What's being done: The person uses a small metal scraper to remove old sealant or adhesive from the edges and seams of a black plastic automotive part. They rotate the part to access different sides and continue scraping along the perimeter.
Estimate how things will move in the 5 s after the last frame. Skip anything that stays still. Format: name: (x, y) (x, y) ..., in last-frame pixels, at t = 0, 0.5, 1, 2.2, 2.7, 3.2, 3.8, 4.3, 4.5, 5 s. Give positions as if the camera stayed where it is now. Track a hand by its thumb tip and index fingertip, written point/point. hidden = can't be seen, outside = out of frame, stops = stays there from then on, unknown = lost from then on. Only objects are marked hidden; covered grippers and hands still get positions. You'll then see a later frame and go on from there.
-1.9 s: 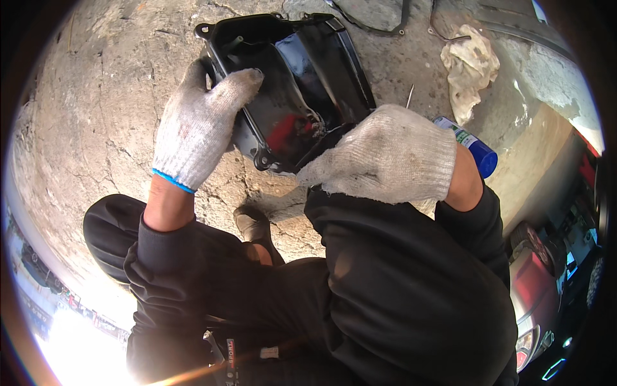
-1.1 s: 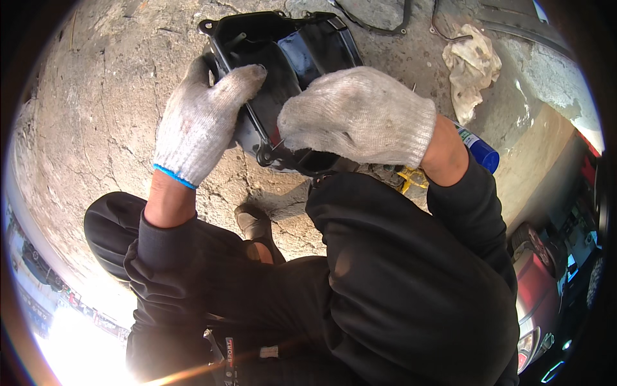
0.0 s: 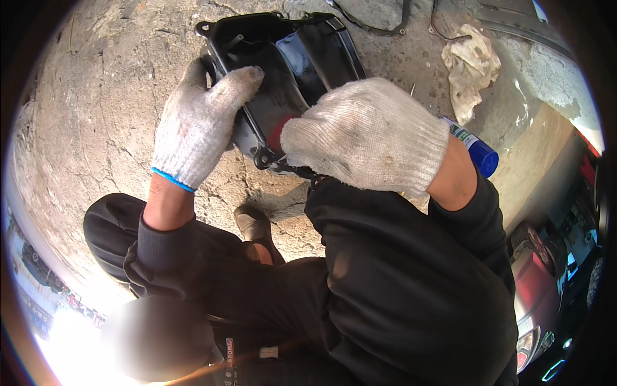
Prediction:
black oil pan: (285, 87) (282, 84) (289, 88) (305, 93) (299, 88) (295, 91) (292, 86) stops
small metal scraper blade: (283, 157) (290, 113) (295, 160) (324, 164) (260, 123) (305, 129) (294, 106) (270, 137) (273, 144) (270, 150)
left hand: (253, 68)/(230, 77) (253, 65)/(232, 77) (255, 63)/(234, 74) (233, 75)/(220, 48) (234, 90)/(234, 63) (229, 85)/(232, 64) (232, 85)/(228, 61) (233, 88)/(224, 62) (231, 87)/(223, 62) (233, 85)/(218, 57)
right hand: (312, 152)/(303, 138) (282, 134)/(294, 107) (301, 186)/(306, 156) (317, 187)/(313, 157) (249, 149)/(266, 133) (299, 150)/(278, 133) (301, 115)/(293, 101) (285, 134)/(271, 122) (285, 142)/(273, 130) (284, 142)/(272, 133)

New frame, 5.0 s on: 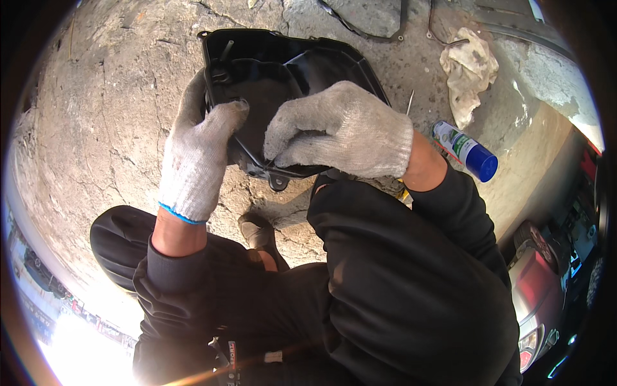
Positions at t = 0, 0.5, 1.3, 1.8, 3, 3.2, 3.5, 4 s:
small metal scraper blade: (274, 162) (282, 158) (298, 181) (306, 175) (271, 150) (284, 153) (284, 145) (280, 139)
left hand: (236, 99)/(220, 70) (237, 95)/(221, 67) (234, 100)/(220, 68) (234, 100)/(224, 71) (235, 73)/(238, 74) (234, 74)/(237, 70) (229, 71)/(237, 72) (223, 75)/(235, 73)
right hand: (287, 154)/(276, 146) (296, 153)/(282, 146) (312, 168)/(298, 167) (317, 161)/(301, 155) (308, 145)/(290, 137) (318, 153)/(307, 137) (315, 145)/(298, 130) (308, 135)/(289, 121)

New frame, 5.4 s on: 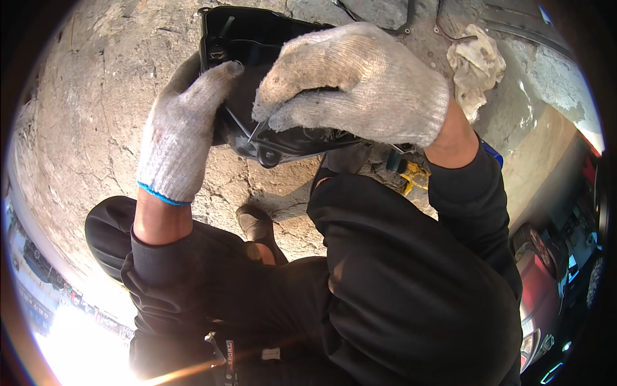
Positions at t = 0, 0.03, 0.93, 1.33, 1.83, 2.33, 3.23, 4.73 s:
black oil pan: (287, 79) (287, 79) (287, 79) (288, 79) (286, 78) (286, 76) (296, 75) (313, 102)
small metal scraper blade: (259, 129) (260, 129) (269, 138) (252, 123) (286, 144) (266, 138) hidden (310, 136)
left hand: (232, 66)/(236, 65) (232, 67)/(236, 66) (231, 65)/(236, 68) (229, 61)/(234, 60) (224, 63)/(229, 61) (228, 63)/(232, 63) (231, 65)/(233, 60) (234, 71)/(261, 77)
right hand: (286, 123)/(272, 103) (287, 124)/(273, 104) (296, 132)/(280, 116) (274, 118)/(262, 105) (303, 138)/(286, 124) (293, 129)/(275, 114) (230, 141)/(274, 102) (313, 146)/(313, 124)

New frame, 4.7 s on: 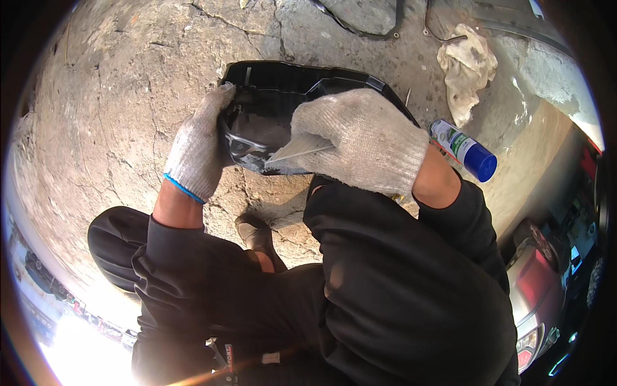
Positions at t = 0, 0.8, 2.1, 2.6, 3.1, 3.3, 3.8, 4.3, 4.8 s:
black oil pan: (304, 114) (303, 92) (300, 104) (308, 105) (305, 119) (306, 120) (301, 118) (298, 116) (292, 103)
small metal scraper blade: (301, 149) (403, 117) (242, 89) (337, 107) (340, 126) (337, 137) (318, 148) (321, 150) (326, 153)
left hand: (225, 87)/(253, 91) (232, 82)/(235, 74) (215, 85)/(216, 64) (210, 99)/(212, 73) (209, 112)/(212, 91) (209, 112)/(212, 90) (209, 111)/(212, 88) (212, 119)/(214, 95) (210, 129)/(199, 88)
right hand: (304, 158)/(303, 136) (385, 135)/(400, 115) (261, 82)/(256, 71) (356, 95)/(354, 88) (364, 124)/(357, 117) (361, 129)/(358, 127) (342, 150)/(344, 143) (335, 153)/(334, 146) (336, 156)/(328, 143)

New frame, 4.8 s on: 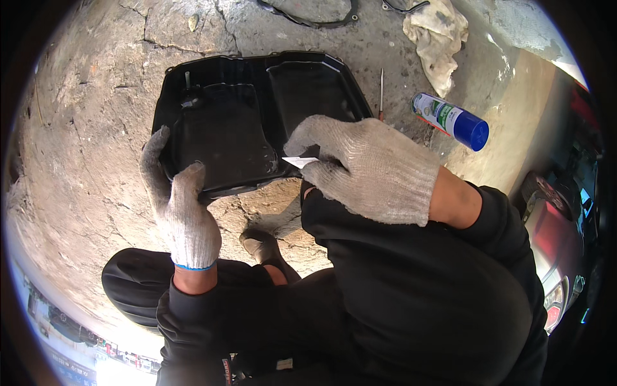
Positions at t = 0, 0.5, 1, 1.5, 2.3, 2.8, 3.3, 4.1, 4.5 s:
black oil pan: (258, 118) (184, 81) (178, 80) (182, 66) (171, 69) (164, 71) (156, 75) (154, 77) (143, 81)
small metal scraper blade: (302, 162) (279, 157) (263, 170) (250, 184) (273, 160) (278, 152) (249, 196) (264, 185) (253, 206)
left hand: (184, 165)/(165, 127) (114, 204)/(99, 202) (99, 204)/(82, 186) (93, 190)/(64, 182) (103, 184)/(62, 200) (117, 182)/(87, 213) (103, 173)/(66, 214) (102, 185)/(62, 228) (93, 191)/(54, 244)
right hand: (312, 163)/(303, 151) (298, 168)/(280, 141) (277, 189)/(266, 163) (251, 191)/(236, 167) (289, 176)/(282, 154) (291, 165)/(283, 143) (256, 205)/(251, 190) (274, 207)/(268, 178) (249, 217)/(251, 190)

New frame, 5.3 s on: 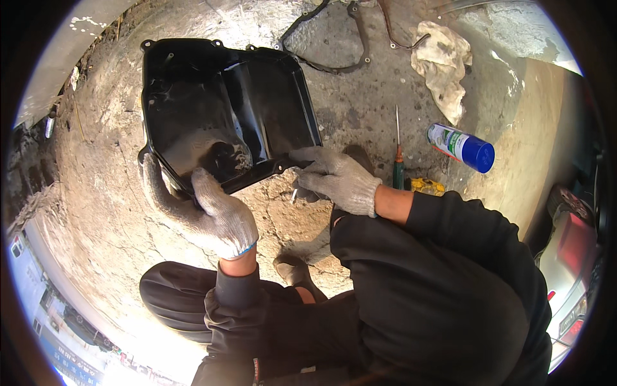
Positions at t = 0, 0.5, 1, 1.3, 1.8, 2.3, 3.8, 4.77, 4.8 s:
black oil pan: (227, 111) (245, 141) (228, 140) (175, 137) (187, 130) (198, 128) (207, 117) (221, 105) (221, 105)
small metal scraper blade: (302, 174) (311, 173) (314, 186) (318, 203) (291, 163) (290, 186) (294, 181) (289, 179) (288, 179)
left hand: (193, 170)/(144, 162) (222, 186)/(180, 159) (199, 221)/(176, 183) (157, 252)/(147, 236) (119, 248)/(120, 221) (117, 250)/(109, 224) (109, 226)/(94, 194) (123, 246)/(126, 191) (123, 247)/(126, 192)
right hand: (301, 178)/(296, 156) (321, 177)/(314, 166) (337, 165)/(350, 163) (329, 218)/(317, 205) (298, 191)/(288, 174) (301, 204)/(296, 193) (300, 212)/(295, 196) (302, 193)/(309, 185) (301, 195)/(310, 189)

